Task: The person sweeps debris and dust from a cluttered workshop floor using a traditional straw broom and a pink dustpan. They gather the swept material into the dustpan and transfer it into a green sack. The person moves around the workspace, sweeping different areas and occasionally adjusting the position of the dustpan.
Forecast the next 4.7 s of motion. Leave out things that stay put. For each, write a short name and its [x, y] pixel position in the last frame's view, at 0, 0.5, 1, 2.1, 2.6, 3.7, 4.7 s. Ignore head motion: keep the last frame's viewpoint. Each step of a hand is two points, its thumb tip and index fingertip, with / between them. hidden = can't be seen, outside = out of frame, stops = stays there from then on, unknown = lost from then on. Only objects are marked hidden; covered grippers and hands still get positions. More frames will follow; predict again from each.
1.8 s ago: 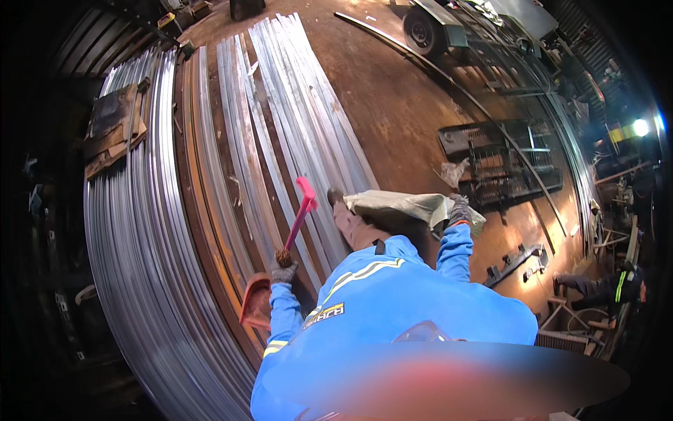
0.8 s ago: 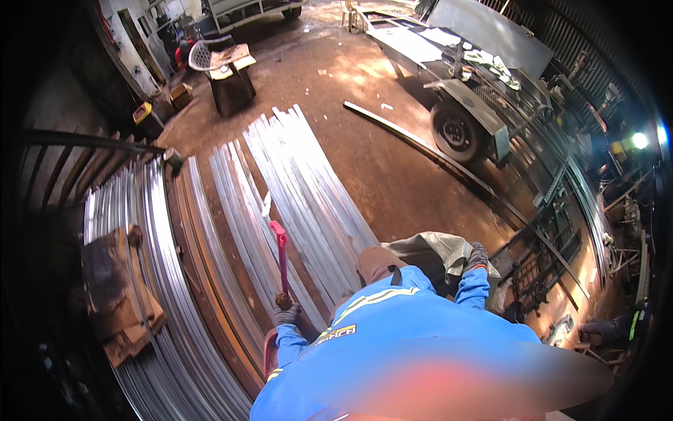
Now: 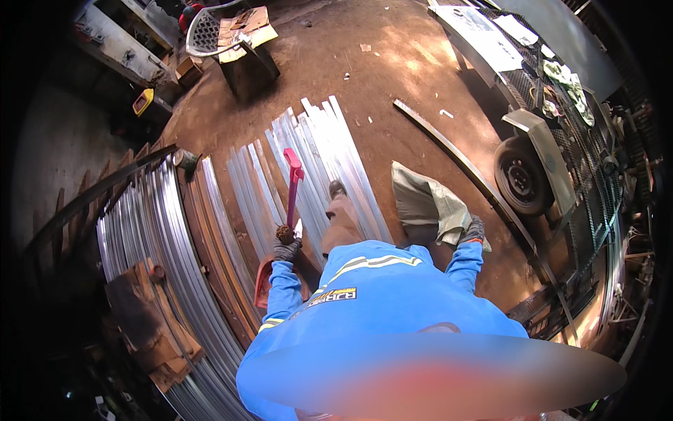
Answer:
straw broom: [285, 235] [296, 122] [332, 42] [380, 3] [437, 23] [456, 47] [414, 58]
pink long-handled dustpan: [265, 280] [267, 146] [302, 35] [426, 23] [448, 65] [450, 65] [444, 55]
green sack: [429, 206] [429, 183] hidden [406, 122] stops
left hand: [300, 235]/[293, 229] [298, 126]/[296, 123] [338, 47]/[342, 45] [379, 2]/[382, 3] [412, 24]/[412, 24] [443, 46]/[450, 45] [389, 49]/[396, 49]
right hand: [474, 213]/[465, 211] [437, 155]/[448, 163] [367, 18]/[374, 12] [434, 35]/[437, 38] [436, 73]/[436, 79] [446, 67]/[446, 71] [443, 62]/[447, 64]

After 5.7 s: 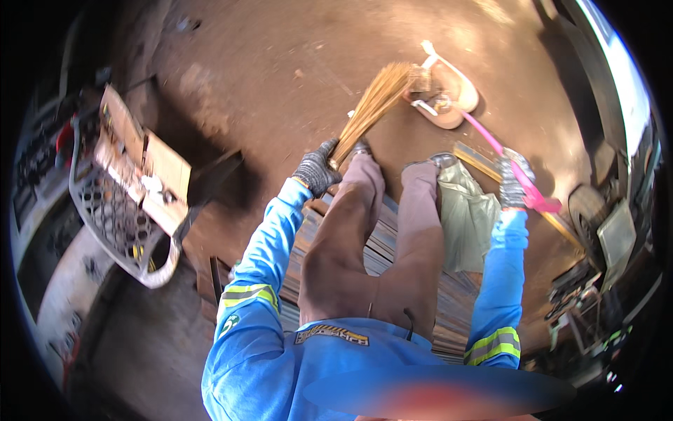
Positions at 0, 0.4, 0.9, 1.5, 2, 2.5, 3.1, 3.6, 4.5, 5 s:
straw broom: [370, 111] [296, 108] [316, 154] [362, 140] [408, 134] [410, 73] [287, 111] [207, 157] [171, 5] [165, 8]
pink long-handled dustpan: [448, 97] [402, 98] [409, 117] [431, 123] [453, 122] [467, 96] [445, 89] [306, 21] outside outside
left hand: [335, 172]/[331, 139] [319, 160]/[306, 144] [355, 196]/[333, 186] [368, 195]/[349, 174] [386, 193]/[377, 165] [399, 132]/[397, 109] [304, 187]/[286, 158] [235, 194]/[222, 185] [177, 33]/[173, 28] [144, 58]/[147, 48]
right hand: [506, 159]/[507, 154] [487, 157]/[487, 149] [478, 159]/[476, 152] [486, 166]/[484, 162] [487, 179]/[485, 175] [511, 155]/[511, 151] [508, 142]/[512, 141] [418, 2]/[426, 2] outside outside

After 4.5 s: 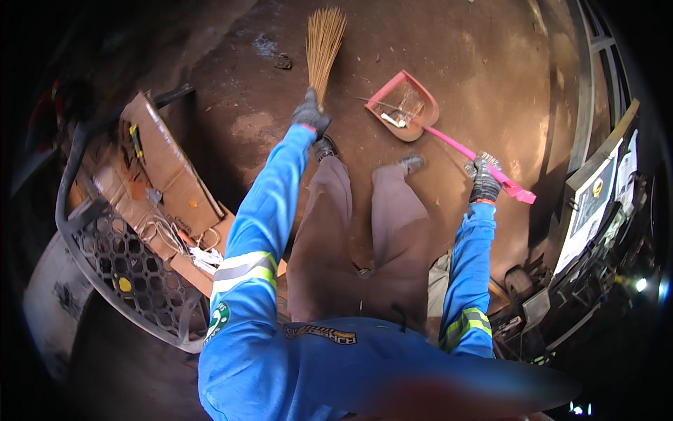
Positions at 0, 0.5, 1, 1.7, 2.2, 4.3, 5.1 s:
straw broom: [322, 58] [363, 104] outside outside hidden hidden hidden
pink long-handled dustpan: [408, 111] [431, 104] [462, 84] [500, 45] [523, 39] outside hidden
left hand: [324, 119]/[310, 95] [332, 181]/[320, 151] [187, 35]/[179, 25] outside unknown
right hand: [470, 156]/[475, 152] [478, 157]/[477, 156] [517, 177]/[517, 180] [542, 120]/[540, 130] [548, 120]/[546, 127] outside unknown

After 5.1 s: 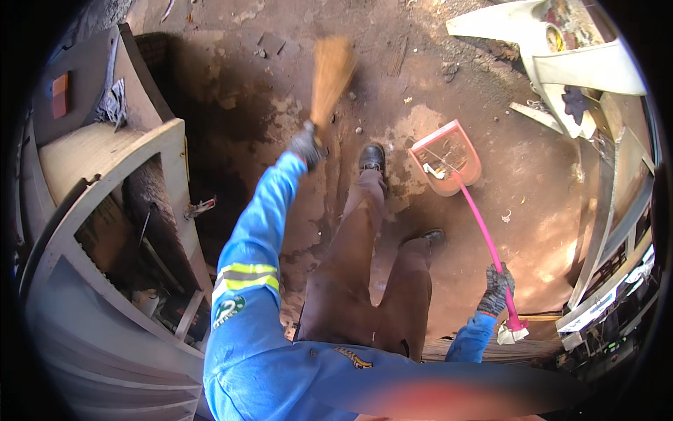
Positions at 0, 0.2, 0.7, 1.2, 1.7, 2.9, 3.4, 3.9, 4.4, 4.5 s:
straw broom: [329, 84] [375, 119] [410, 137] [257, 58] [337, 116] [412, 104] [372, 17] [384, 23] [379, 22] [394, 61]
pink long-handled dustpan: [450, 164] [447, 159] [461, 155] [449, 152] [446, 148] [472, 193] [465, 185] [465, 181] [455, 177] [460, 185]
left hand: [322, 141]/[312, 125] [340, 186]/[336, 158] [346, 174]/[367, 157] [275, 104]/[255, 88] [294, 190]/[293, 158] [355, 137]/[369, 116] [349, 72]/[341, 45] [330, 53]/[342, 32] [340, 62]/[344, 44] [345, 104]/[353, 85]
right hand: [501, 273]/[504, 267] [492, 258]/[494, 253] [491, 252]/[492, 249] [490, 255]/[492, 248] [478, 250]/[483, 243] [469, 282]/[471, 277] [467, 271]/[470, 266] [462, 276]/[465, 272] stops

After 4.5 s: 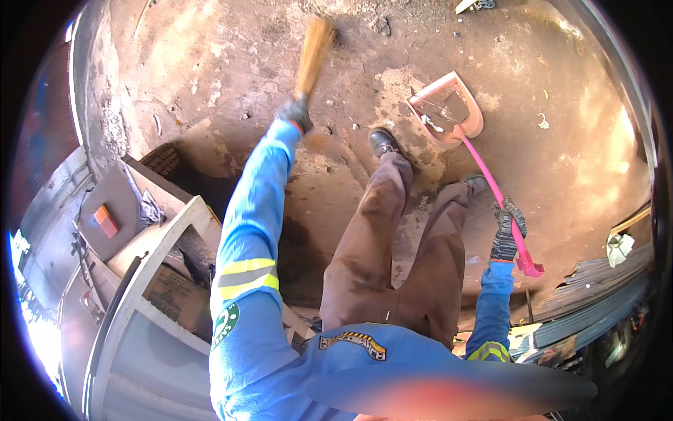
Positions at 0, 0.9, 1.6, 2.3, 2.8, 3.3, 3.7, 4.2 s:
straw broom: [312, 59] [378, 125] [418, 154] [310, 181] [408, 209] [383, 203] [421, 237] [371, 274]
pink long-handled dustpan: [449, 115] [457, 133] [473, 144] [452, 160] [449, 171] [449, 202] [459, 198] [471, 235]
left hand: [303, 118]/[300, 100] [372, 193]/[366, 166] [405, 214]/[401, 189] [338, 214]/[321, 208] [401, 263]/[390, 241] [397, 224]/[403, 224] [430, 282]/[416, 263] [395, 294]/[381, 290]
right hand: [506, 209]/[507, 202] [495, 211]/[494, 207] [501, 214]/[500, 212] [514, 227]/[515, 225] [501, 228]/[501, 225] [501, 234]/[501, 227] [511, 232]/[512, 224] [522, 253]/[522, 247]

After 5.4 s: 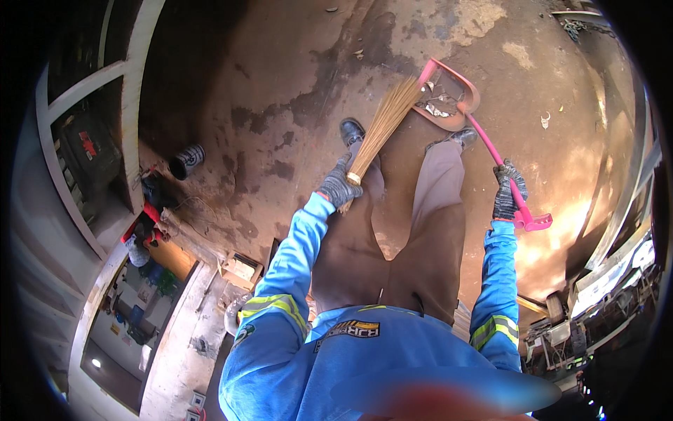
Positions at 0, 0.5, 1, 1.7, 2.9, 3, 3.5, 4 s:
straw broom: [385, 126] [401, 122] [276, 58] [363, 69] [210, 68] [212, 55] [250, 46] [277, 21]
pink long-handled dustpan: [449, 100] [447, 100] [444, 91] [426, 63] stops
left hand: [359, 189]/[349, 154] [392, 169]/[380, 153] [282, 83]/[290, 92] [343, 142]/[333, 102] [213, 57]/[212, 64] [214, 47]/[216, 53] [241, 106]/[236, 86] [268, 76]/[267, 53]
right hand: [503, 170]/[505, 164] [507, 163]/[504, 158] [520, 156]/[520, 151] [486, 136]/[486, 135] [512, 158]/[507, 153] [516, 160]/[510, 153] [504, 151]/[502, 148] [493, 146]/[496, 145]

